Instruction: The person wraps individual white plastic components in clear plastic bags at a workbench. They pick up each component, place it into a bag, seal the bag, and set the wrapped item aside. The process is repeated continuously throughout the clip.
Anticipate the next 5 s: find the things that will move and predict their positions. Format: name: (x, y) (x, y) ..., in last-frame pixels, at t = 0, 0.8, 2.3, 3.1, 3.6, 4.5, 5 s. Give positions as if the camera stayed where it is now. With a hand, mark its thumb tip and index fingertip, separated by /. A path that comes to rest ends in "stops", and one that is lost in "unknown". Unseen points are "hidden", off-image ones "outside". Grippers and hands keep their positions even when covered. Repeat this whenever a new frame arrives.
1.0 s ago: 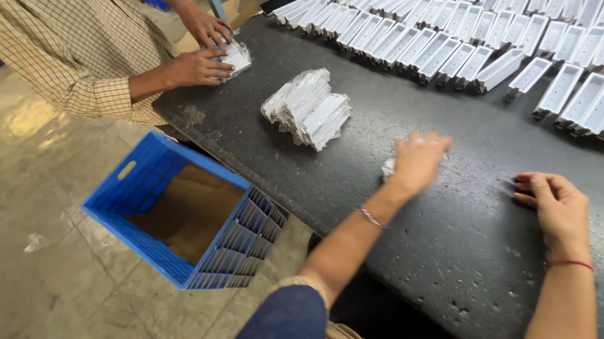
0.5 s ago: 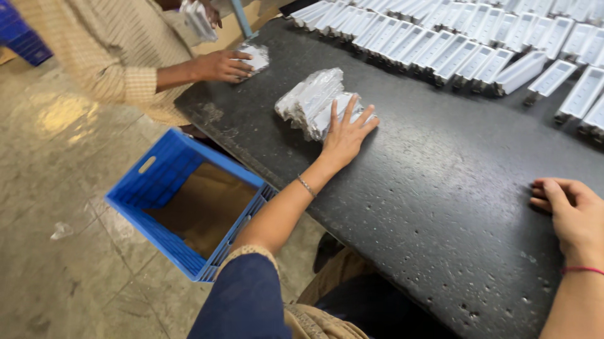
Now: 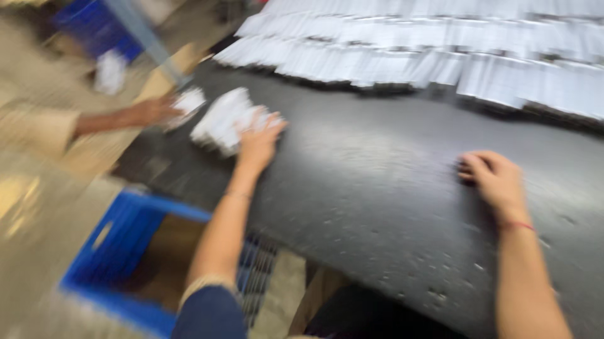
bagged bundle of white components: hidden outside (365, 188) (356, 163) (275, 139) hidden hidden
left hand: (275, 137)/(283, 125) (394, 181)/(394, 153) (345, 177)/(339, 157) (371, 180)/(377, 152) (281, 148)/(289, 128) (376, 205)/(384, 182) unknown
right hand: (468, 157)/(464, 161) (424, 158)/(422, 160) (383, 180)/(380, 182) (432, 189)/(430, 181) (435, 197)/(431, 189) outside outside

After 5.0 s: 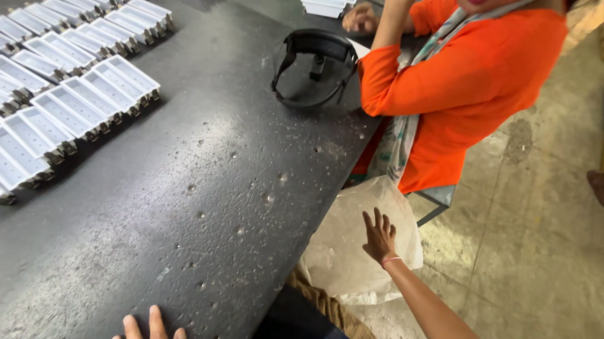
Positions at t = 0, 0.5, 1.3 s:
right hand: (370, 246)/(365, 214) (390, 220)/(381, 218) (69, 236)/(55, 223)

